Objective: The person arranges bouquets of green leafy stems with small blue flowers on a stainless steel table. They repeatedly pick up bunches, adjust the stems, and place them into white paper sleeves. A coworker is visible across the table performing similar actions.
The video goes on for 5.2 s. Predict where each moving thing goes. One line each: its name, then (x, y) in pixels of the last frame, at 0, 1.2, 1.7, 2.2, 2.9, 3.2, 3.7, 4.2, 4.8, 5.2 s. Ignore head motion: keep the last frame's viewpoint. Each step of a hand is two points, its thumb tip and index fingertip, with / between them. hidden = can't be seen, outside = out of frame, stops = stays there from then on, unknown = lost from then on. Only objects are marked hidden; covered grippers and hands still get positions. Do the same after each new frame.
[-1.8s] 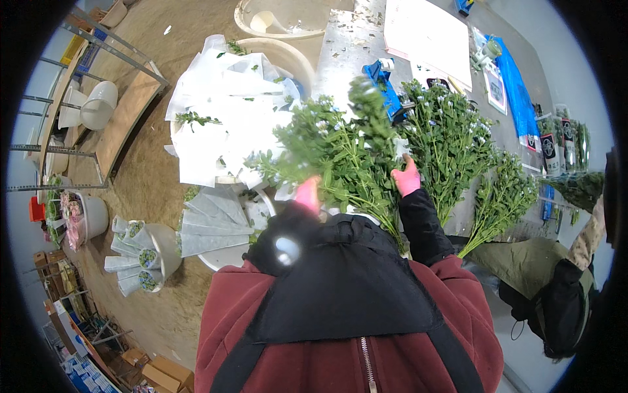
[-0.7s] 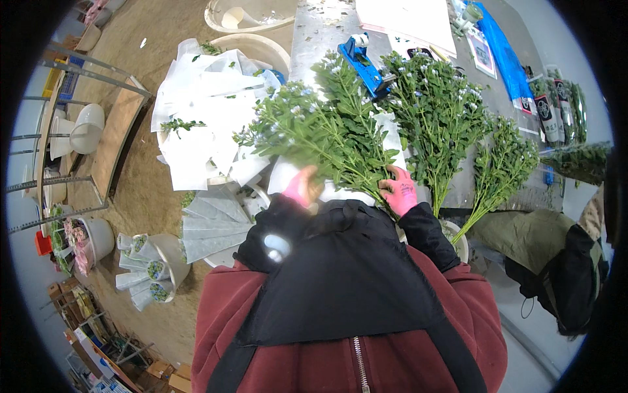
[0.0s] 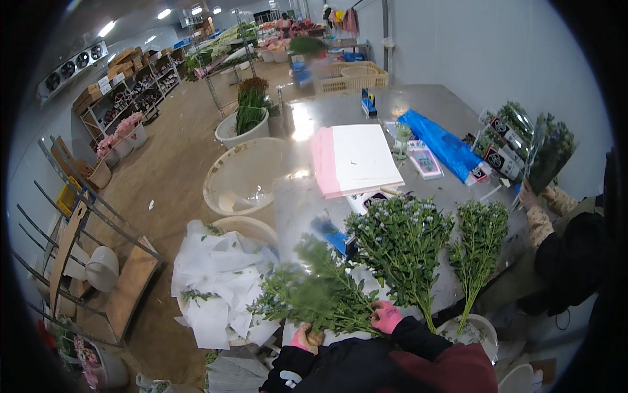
left hand: (308, 324)/(310, 323) (340, 314)/(340, 315) (336, 321)/(335, 321) (332, 322)/(331, 332) (336, 316)/(336, 306) (341, 313)/(339, 305) (353, 318)/(347, 313) (345, 319)/(337, 313) (350, 326)/(340, 314) (344, 321)/(332, 313)
right hand: (372, 321)/(373, 317) (364, 305)/(367, 286) (358, 298)/(363, 278) (349, 303)/(351, 297) (380, 294)/(383, 281) (379, 331)/(386, 317) (378, 337)/(388, 322) (374, 337)/(383, 325) (372, 340)/(382, 337) (374, 341)/(382, 337)

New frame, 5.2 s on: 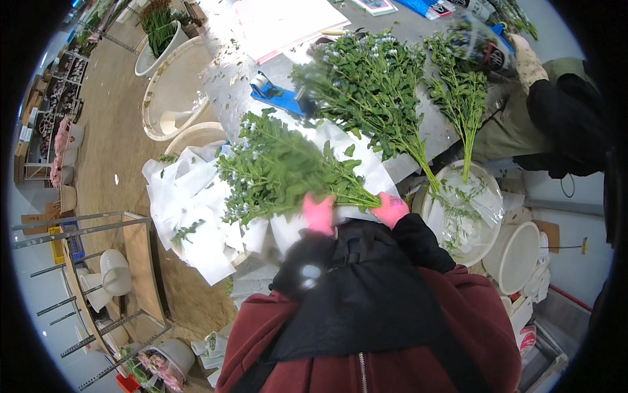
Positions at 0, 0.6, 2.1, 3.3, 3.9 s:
bunch of leafy stems with blue flowers: (289, 174) (302, 172) (288, 156) (293, 157) (292, 160)
single leafy flower sprig: hidden (207, 183) (176, 200) stops
left hand: (330, 193)/(315, 188) (229, 210)/(221, 206) (325, 197)/(330, 188) (329, 188)/(333, 189) (326, 189)/(331, 192)
right hand: (371, 208)/(380, 200) (381, 207)/(386, 199) (386, 203)/(388, 189) (346, 190)/(337, 190) (343, 188)/(341, 184)

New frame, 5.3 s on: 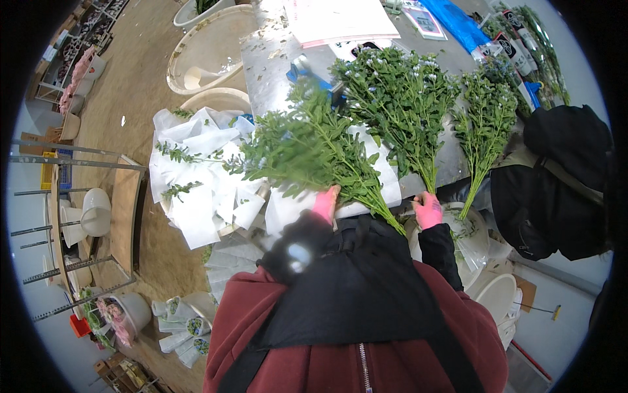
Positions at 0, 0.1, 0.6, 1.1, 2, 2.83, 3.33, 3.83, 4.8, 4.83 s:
left hand: (336, 187)/(338, 188) (336, 188)/(337, 187) (346, 224)/(354, 199) (356, 194)/(356, 200) (355, 196)/(356, 201) (353, 198)/(353, 203) (360, 189)/(346, 178) (353, 191)/(342, 180) (348, 195)/(349, 199) (347, 195)/(348, 199)
right hand: (416, 202)/(418, 200) (415, 198)/(417, 197) (370, 201)/(380, 182) (371, 200)/(377, 181) (401, 190)/(403, 188) (368, 188)/(372, 166) (366, 197)/(362, 165) (367, 192)/(373, 160) (380, 190)/(381, 183) (388, 193)/(391, 187)

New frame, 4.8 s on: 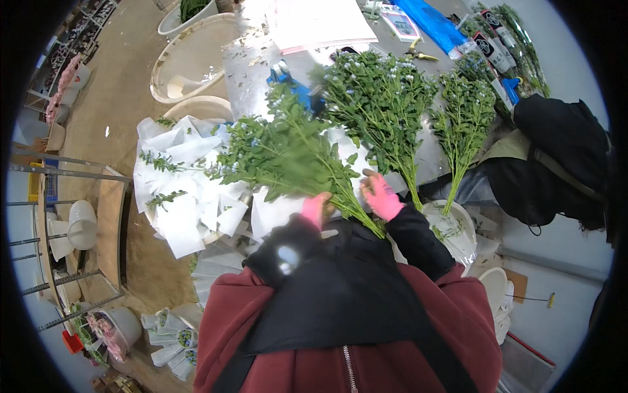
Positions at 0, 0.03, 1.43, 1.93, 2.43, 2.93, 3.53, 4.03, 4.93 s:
bunch of leafy stems with blue flowers: (292, 159) (293, 160) (303, 154) (290, 143) (287, 144) (286, 145) (286, 144) (285, 143) (295, 147)
left hand: (329, 197)/(331, 201) (329, 196)/(330, 200) (308, 202)/(312, 198) (308, 173)/(302, 154) (308, 185)/(300, 166) (311, 183)/(300, 166) (311, 185)/(300, 167) (309, 186)/(299, 167) (300, 189)/(295, 181)
right hand: (361, 189)/(362, 183) (369, 192)/(371, 186) (370, 190)/(374, 179) (311, 156)/(310, 148) (313, 150)/(314, 145) (313, 146)/(307, 139) (312, 147)/(314, 139) (312, 147)/(316, 141) (263, 209)/(260, 201)

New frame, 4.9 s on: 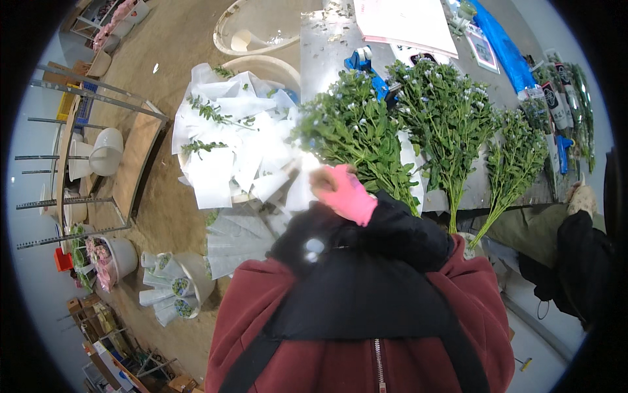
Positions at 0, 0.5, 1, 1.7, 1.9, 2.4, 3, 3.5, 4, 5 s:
left hand: (351, 177)/(347, 168) (351, 181)/(349, 189) (373, 183)/(373, 185) (379, 185)/(365, 179) (379, 186)/(359, 173) (375, 189)/(373, 181) (365, 192)/(366, 189) (366, 190)/(364, 195) (363, 191)/(364, 188) (365, 197)/(368, 195)
right hand: (315, 188)/(313, 180) (412, 179)/(419, 170) (389, 194)/(395, 183) (397, 194)/(402, 185) (390, 202)/(399, 181) (397, 200)/(402, 184) (389, 198)/(387, 190) (434, 231)/(435, 225) (397, 205)/(397, 199) (414, 210)/(416, 205)

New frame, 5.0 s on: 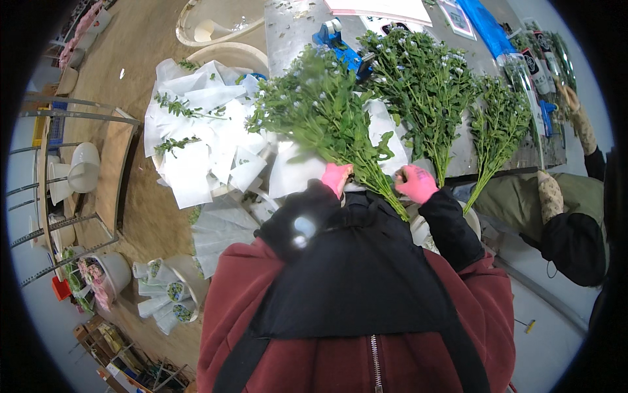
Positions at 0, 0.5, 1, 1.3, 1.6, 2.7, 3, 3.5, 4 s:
bunch of leafy stems with blue flowers: (326, 116) (320, 117) (312, 115) (310, 114) (314, 116) (317, 113) (318, 105) (318, 107) (317, 118)
right hand: (400, 182)/(402, 176) (372, 169)/(381, 142) (364, 156)/(352, 139) (353, 151)/(350, 143) (360, 151)/(360, 144) (352, 189)/(368, 156) (359, 185)/(377, 155) (370, 192)/(387, 159) (380, 174)/(387, 157)

